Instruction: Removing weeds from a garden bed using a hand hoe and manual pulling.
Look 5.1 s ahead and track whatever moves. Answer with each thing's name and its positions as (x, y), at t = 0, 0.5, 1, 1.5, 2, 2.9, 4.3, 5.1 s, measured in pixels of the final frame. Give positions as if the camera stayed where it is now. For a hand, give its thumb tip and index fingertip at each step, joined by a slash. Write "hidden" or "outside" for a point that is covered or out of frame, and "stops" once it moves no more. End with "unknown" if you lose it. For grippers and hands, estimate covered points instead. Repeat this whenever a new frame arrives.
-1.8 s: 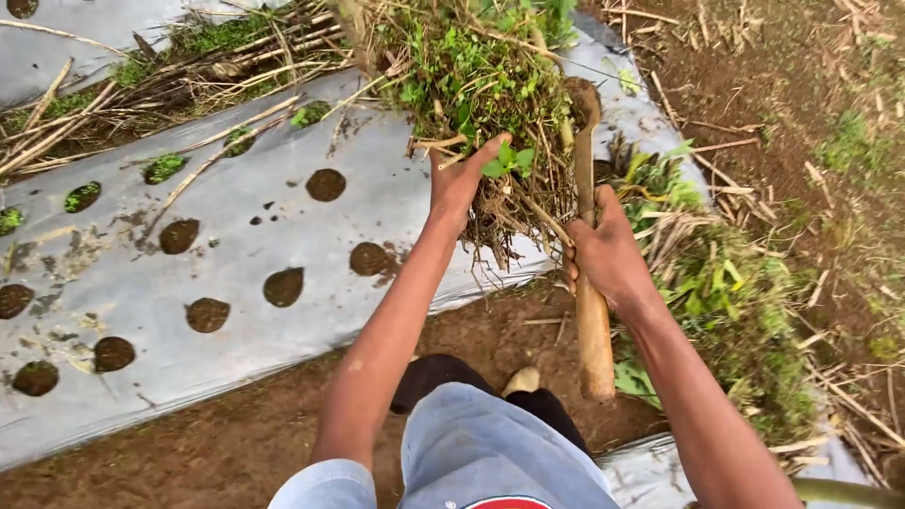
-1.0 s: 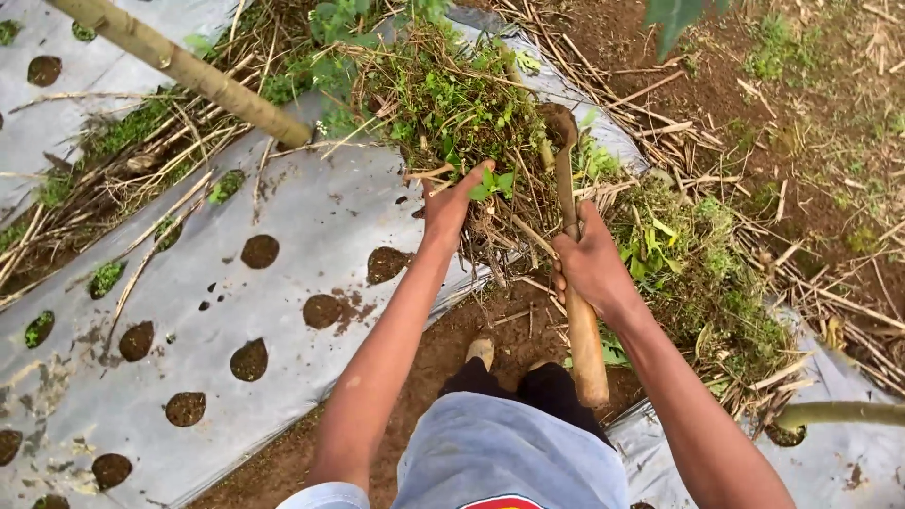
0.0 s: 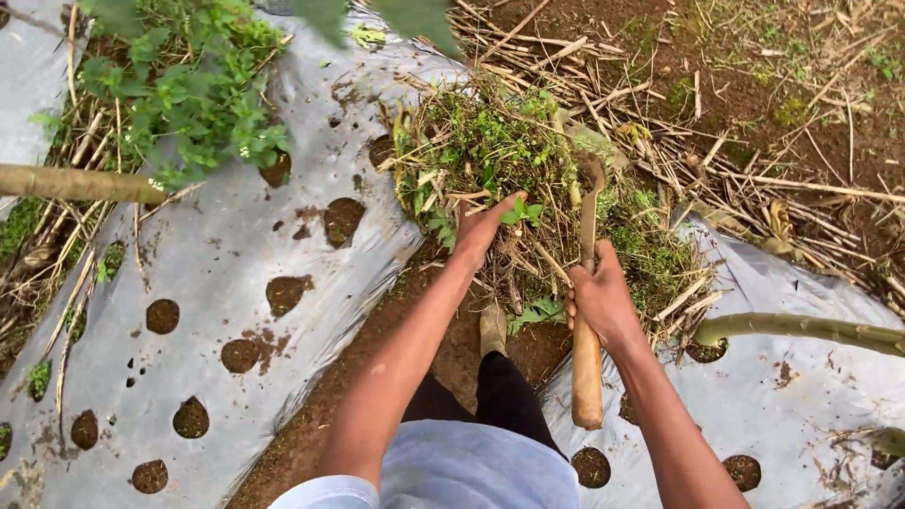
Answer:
curved hand hoe with wooden handle: (587, 276) (582, 230) (576, 218) (476, 248) (351, 307) (99, 472) outside outside
bundle of uprooted weeds: (502, 177) (527, 177) (506, 198) (506, 198) (506, 198) (506, 198) hidden hidden
left hand: (526, 191)/(471, 199) (541, 177)/(482, 183) (421, 240)/(412, 245) (381, 216)/(366, 191) (261, 276)/(255, 267) (60, 480)/(47, 480) outside outside
right hand: (575, 274)/(575, 257) (573, 237)/(577, 223) (571, 222)/(573, 212) (474, 257)/(467, 251) (350, 318)/(340, 314) (102, 482)/(96, 479) outside outside

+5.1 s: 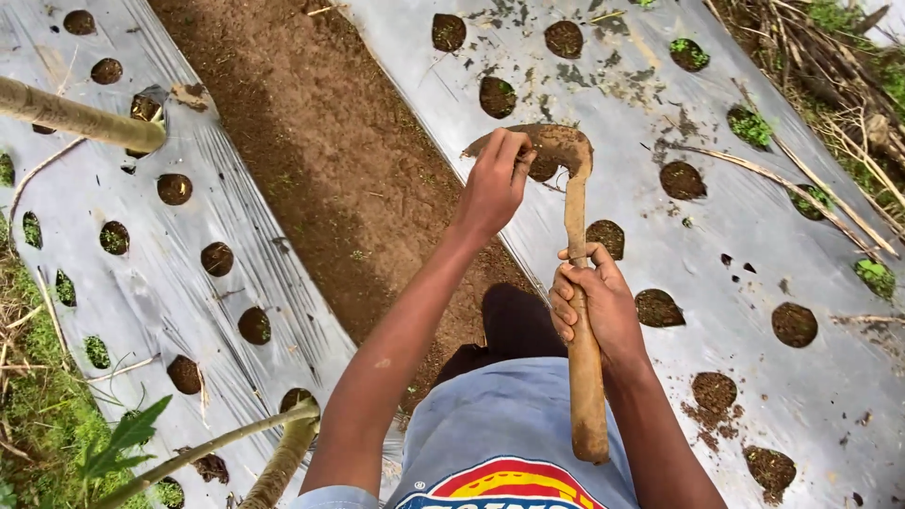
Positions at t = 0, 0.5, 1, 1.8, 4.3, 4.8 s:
curved hand hoe with wooden handle: (578, 260) (464, 61) outside outside hidden hidden
long pale dry stick: (322, 10) (322, 10) (322, 10) hidden outside outside
left hand: (532, 155)/(531, 150) (442, 28)/(444, 14) outside outside outside outside
right hand: (562, 265)/(561, 254) (451, 66)/(450, 60) outside outside unknown

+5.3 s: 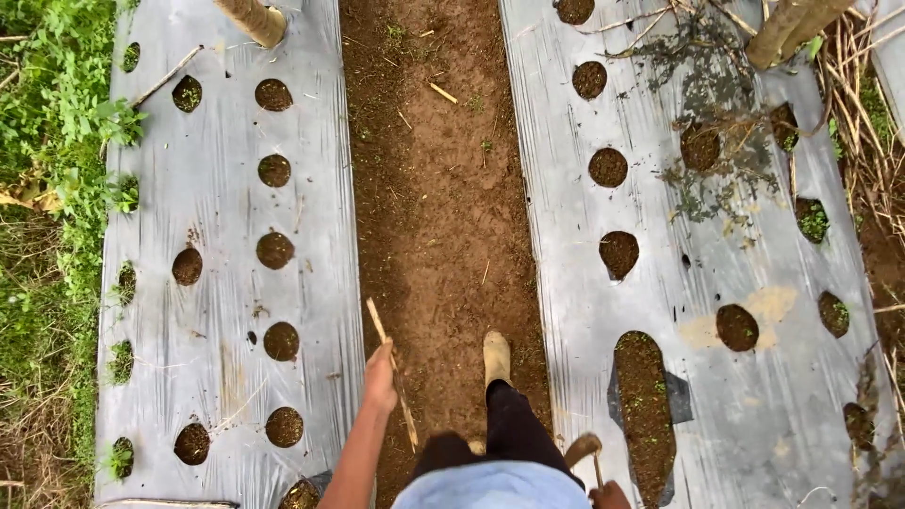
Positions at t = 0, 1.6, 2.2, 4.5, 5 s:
curved hand hoe with wooden handle: (594, 469) (537, 93) (534, 105) hidden hidden
long pale dry stick: (393, 372) (384, 131) (448, 131) (493, 225) (485, 175)
left hand: (389, 342)/(399, 352) outside (442, 34)/(434, 42) (491, 166)/(488, 166) (479, 104)/(475, 111)
right hand: (590, 491)/(600, 496) (534, 93)/(533, 99) (528, 106)/(533, 110) unknown

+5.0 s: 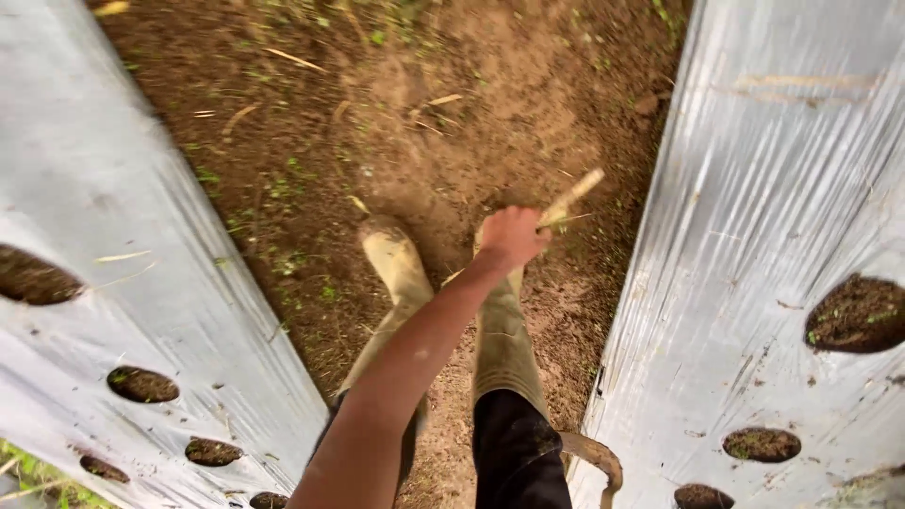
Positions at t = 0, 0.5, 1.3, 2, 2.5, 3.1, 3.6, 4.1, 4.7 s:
curved hand hoe with wooden handle: hidden (685, 431) (303, 177) outside outside outside outside outside outside
long pale dry stick: (526, 226) outside outside outside outside outside outside stops
short yellow-green stalk: hidden (346, 29) outside outside outside outside outside stops
left hand: (545, 237)/(532, 233) (261, 29)/outside (183, 345)/(199, 314) (292, 222)/(311, 204) (282, 191)/(304, 175) (293, 204)/(310, 184) (292, 204)/(304, 182) (296, 204)/(312, 185) (291, 192)/(307, 172)

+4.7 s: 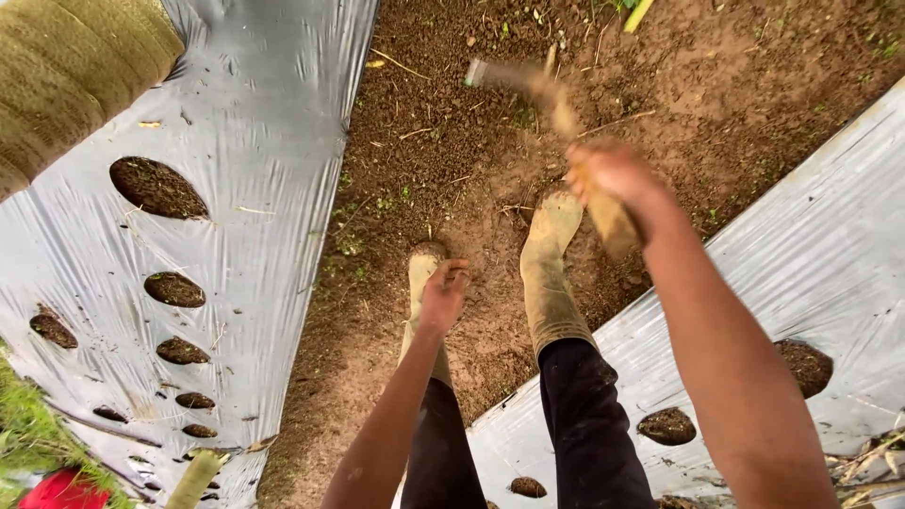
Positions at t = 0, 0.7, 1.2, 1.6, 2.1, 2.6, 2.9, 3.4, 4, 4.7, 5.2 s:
curved hand hoe with wooden handle: (574, 146) (557, 133) (584, 95) outside (633, 119) outside (767, 81) (891, 5) outside outside outside
short yellow-green stalk: (638, 16) (638, 16) (638, 16) (638, 16) (638, 16) (638, 16) (638, 16) (638, 16) outside outside outside
left hand: (465, 280)/(471, 267) (474, 272)/(478, 259) (486, 265)/(489, 251) (475, 256)/(477, 244) (492, 248)/(484, 232) (501, 238)/(501, 222) (512, 224)/(517, 207) (500, 205)/(507, 193) (512, 115)/(521, 108) (522, 42)/(525, 36) outside/(546, 1)
right hand: (577, 165)/(569, 170) (552, 141)/(564, 149) (580, 99)/(581, 115) outside (637, 136)/(634, 149) outside (774, 115)/(774, 88) (882, 52)/(887, 17) outside outside outside

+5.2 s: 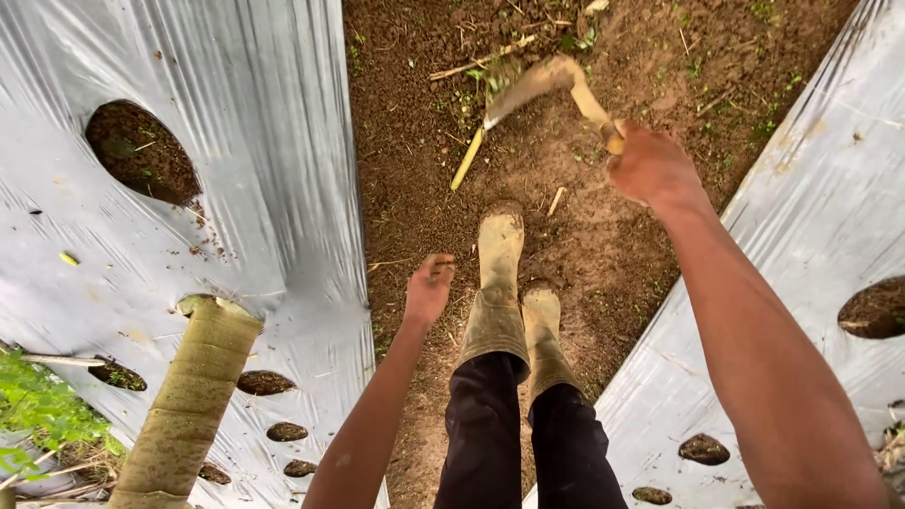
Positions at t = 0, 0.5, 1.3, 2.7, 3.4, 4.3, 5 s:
curved hand hoe with wooden handle: (608, 130) (648, 69) (717, 180) outside (805, 42) (749, 53) (749, 53)
left hand: (450, 272)/(455, 261) (449, 272)/(454, 261) (500, 240)/(500, 229) outside outside outside outside
right hand: (622, 172)/(626, 144) (631, 80)/(660, 55) (673, 202)/(687, 181) (857, 80)/(867, 77) (755, 63)/(756, 60) outside outside

